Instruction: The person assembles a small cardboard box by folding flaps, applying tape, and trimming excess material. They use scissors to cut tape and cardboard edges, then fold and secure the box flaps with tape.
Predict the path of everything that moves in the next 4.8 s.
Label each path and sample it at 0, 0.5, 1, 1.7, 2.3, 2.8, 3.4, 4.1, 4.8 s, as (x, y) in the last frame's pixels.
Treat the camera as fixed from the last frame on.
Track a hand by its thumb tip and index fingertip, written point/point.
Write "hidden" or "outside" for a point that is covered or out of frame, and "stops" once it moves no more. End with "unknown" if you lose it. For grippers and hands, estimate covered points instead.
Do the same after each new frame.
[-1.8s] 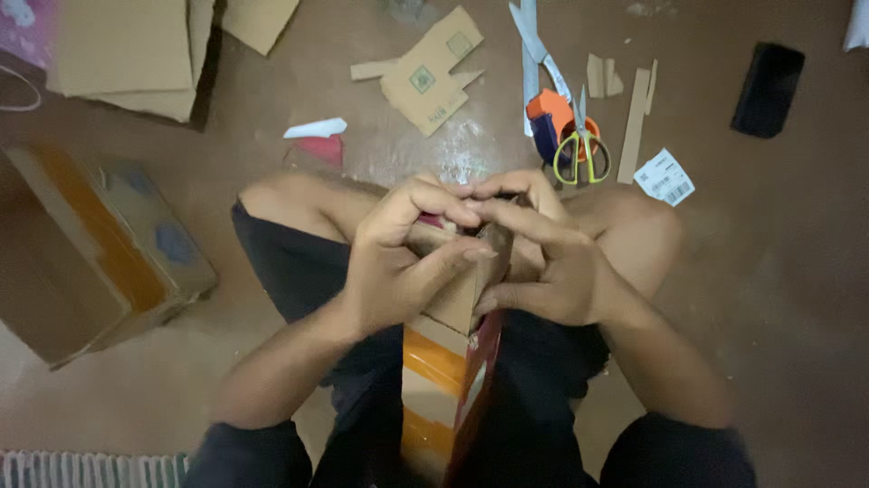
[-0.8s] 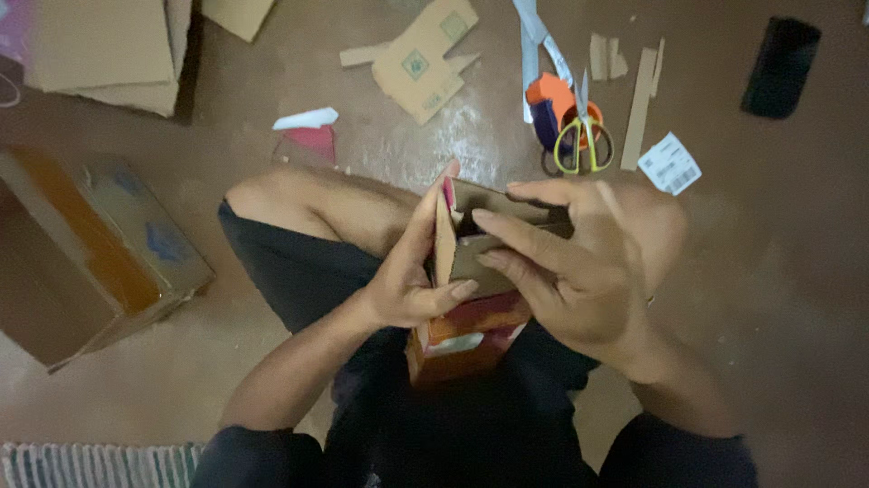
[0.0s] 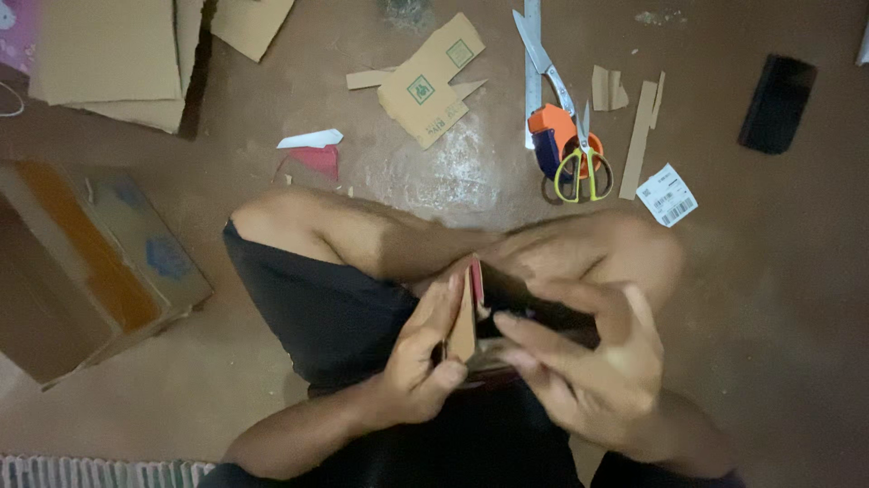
small taped cardboard box: (496, 332) (493, 338) (492, 338) (499, 314) (463, 312) (475, 316) (471, 267) (447, 256) (475, 278)
yellow-handled scissors: (584, 161) (584, 161) (584, 161) (584, 161) (584, 161) (584, 161) (589, 171) (606, 175) (639, 165)
left hand: (463, 368)/(454, 273) (462, 385)/(455, 281) (462, 385)/(453, 279) (490, 333)/(469, 242) (513, 357)/(524, 262) (526, 364)/(528, 271) (484, 248)/(461, 190) (444, 238)/(418, 186) (451, 313)/(417, 238)
right hand: (507, 350)/(508, 320) (515, 374)/(509, 342) (511, 374)/(506, 346) (522, 311)/(527, 276) (547, 350)/(542, 299) (549, 349)/(546, 307) (599, 144)/(604, 148) (578, 179)/(594, 168) (544, 162)/(555, 141)

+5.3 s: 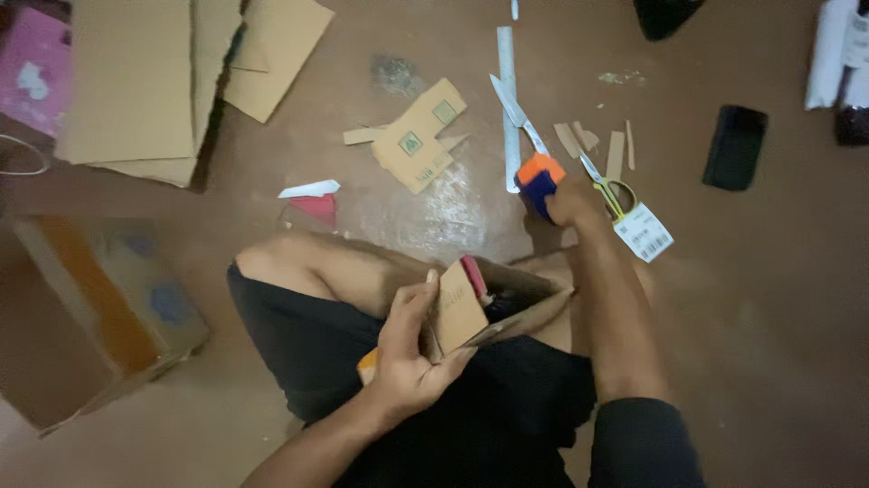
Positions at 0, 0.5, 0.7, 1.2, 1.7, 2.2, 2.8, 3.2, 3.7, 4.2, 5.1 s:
small taped cardboard box: (459, 319) (452, 336) (467, 367) (480, 369) (471, 394) (478, 388) (477, 409) (467, 401) (457, 384) (452, 366) (465, 317)
orange and blue tape dispenser: (546, 186) (648, 244) (632, 306) (605, 206) (559, 215) (563, 199) stops
left hand: (470, 345)/(432, 275) (500, 343)/(466, 279) (510, 383)/(494, 315) (491, 406)/(482, 328) (481, 433)/(466, 349) (493, 421)/(469, 356) (441, 483)/(417, 375) (439, 451)/(412, 357) (437, 429)/(415, 342) (448, 411)/(421, 332) (497, 337)/(461, 272)
right hand: (542, 194)/(559, 190) (646, 291)/(648, 242) (625, 352)/(638, 289) (601, 224)/(631, 206) (552, 238)/(554, 220) (520, 413)/(556, 392) (521, 445)/(572, 370) (505, 443)/(534, 370) (487, 410)/(476, 366) (502, 397)/(482, 361) (515, 303)/(527, 292)

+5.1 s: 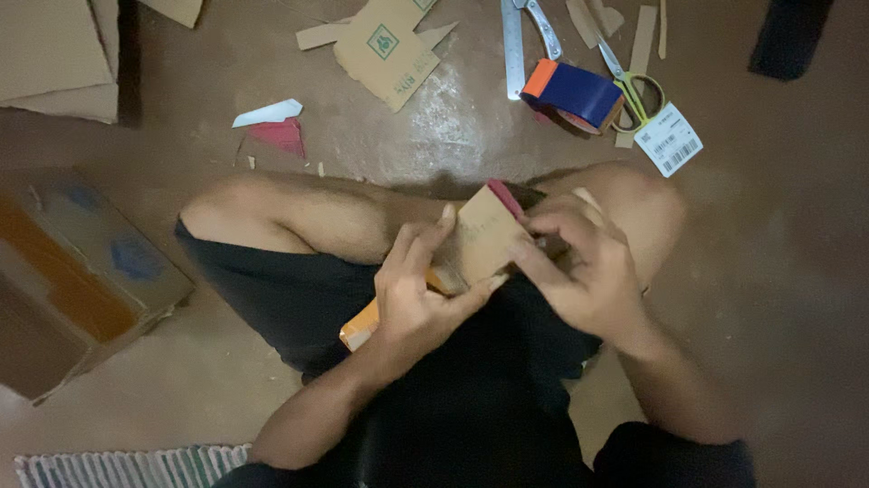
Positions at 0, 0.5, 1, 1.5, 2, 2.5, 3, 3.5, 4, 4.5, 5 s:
small taped cardboard box: (455, 264) (439, 298) (436, 300) (440, 296) (434, 299) (432, 348) (416, 371) (430, 386) (440, 395) (433, 382) (427, 370)
left hand: (495, 283)/(448, 208) (464, 331)/(416, 268) (467, 336)/(411, 266) (484, 336)/(420, 258) (468, 328)/(413, 262) (432, 389)/(377, 308) (349, 369)/(408, 268) (440, 429)/(477, 318) (467, 455)/(500, 345) (464, 440)/(494, 330) (467, 426)/(486, 314)
right hand: (516, 244)/(532, 230) (471, 324)/(488, 299) (470, 323)/(492, 299) (491, 307)/(502, 294) (472, 321)/(487, 305) (466, 396)/(482, 346) (494, 434)/(456, 382) outside/(487, 459) outside/(512, 464) outside/(501, 441) (518, 438)/(500, 416)

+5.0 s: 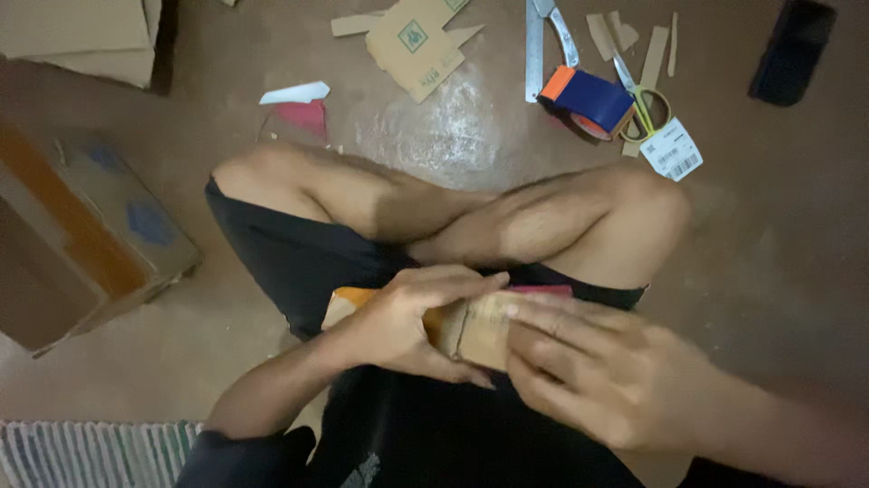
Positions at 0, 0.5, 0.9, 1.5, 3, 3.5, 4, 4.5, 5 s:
small taped cardboard box: (451, 325) (450, 324) (451, 317) (433, 355) (436, 316) (441, 226) (430, 235) (444, 223) (454, 203)
left hand: (480, 382)/(508, 278) (480, 383)/(506, 279) (477, 373)/(502, 274) (370, 344)/(461, 284) (392, 293)/(453, 236) (477, 259)/(431, 175) (453, 199)/(446, 145) (462, 178)/(455, 138) (481, 220)/(436, 131)
right hand: (533, 385)/(519, 363) (529, 379)/(524, 366) (536, 372)/(509, 346) (490, 335)/(467, 289) (498, 292)/(481, 209) (533, 216)/(527, 145) (493, 169)/(492, 127) (516, 142)/(505, 125) (576, 59)/(593, 36)

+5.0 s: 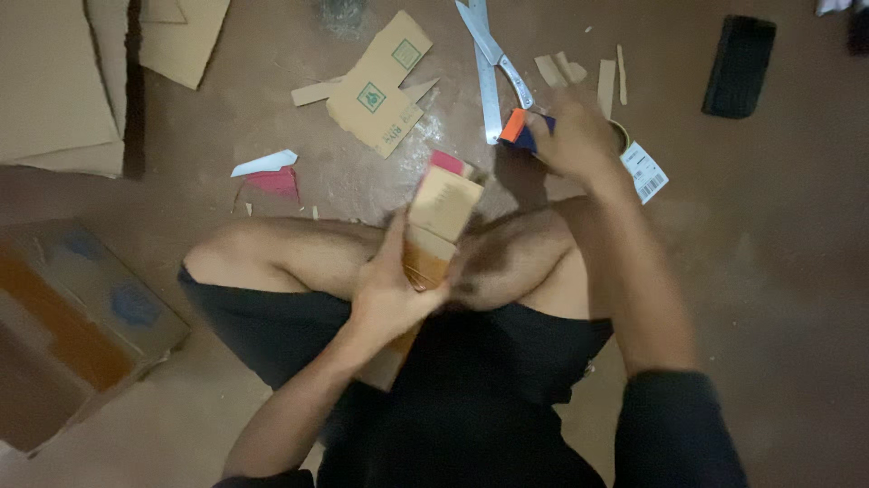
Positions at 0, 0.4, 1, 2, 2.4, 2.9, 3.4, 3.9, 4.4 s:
small taped cardboard box: (424, 264) (367, 252) (416, 247) (394, 211) (391, 216) (391, 216) (391, 216) (399, 214) (396, 210)
orange and blue tape dispenser: (540, 133) (541, 133) (658, 202) (474, 236) (453, 257) (484, 219) (471, 205) (467, 186) (469, 186)
left hand: (451, 281)/(396, 200) (407, 291)/(322, 228) (460, 289)/(370, 237) (373, 246)/(362, 219) (404, 248)/(415, 245) (346, 194)/(350, 197) (360, 178)/(367, 186) (381, 159)/(387, 162) (429, 214)/(372, 150)
right hand: (523, 114)/(538, 89) (511, 139)/(527, 112) (623, 241)/(690, 184) (466, 264)/(473, 198) (461, 294)/(444, 217) (487, 257)/(488, 183) (482, 240)/(489, 184) (472, 216)/(470, 159) (474, 215)/(471, 160)

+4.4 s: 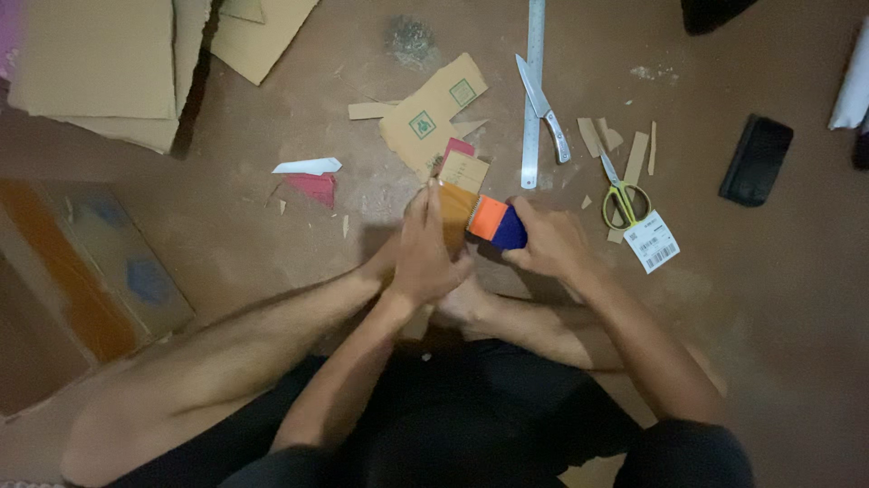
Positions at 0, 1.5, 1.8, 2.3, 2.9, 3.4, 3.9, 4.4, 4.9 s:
small taped cardboard box: (441, 237) (463, 169) (459, 172) (460, 171) (461, 175) (463, 175) (470, 184) (460, 175) (459, 169)
orange and blue tape dispenser: (502, 225) (511, 178) (510, 179) (511, 178) (524, 188) (526, 180) (524, 188) (533, 199) (511, 183)
left hand: (465, 245)/(429, 178) (521, 125)/(496, 82) (525, 127)/(490, 90) (523, 128)/(497, 75) (517, 135)/(495, 87) (524, 135)/(508, 91) (528, 149)/(494, 74) (507, 149)/(481, 83) (501, 152)/(475, 78)
right hand: (504, 253)/(510, 203) (501, 203)/(521, 159) (502, 207)/(523, 160) (504, 208)/(527, 161) (508, 215)/(532, 152) (503, 193)/(511, 156) (494, 203)/(513, 150) (517, 224)/(533, 158) (479, 194)/(494, 150)

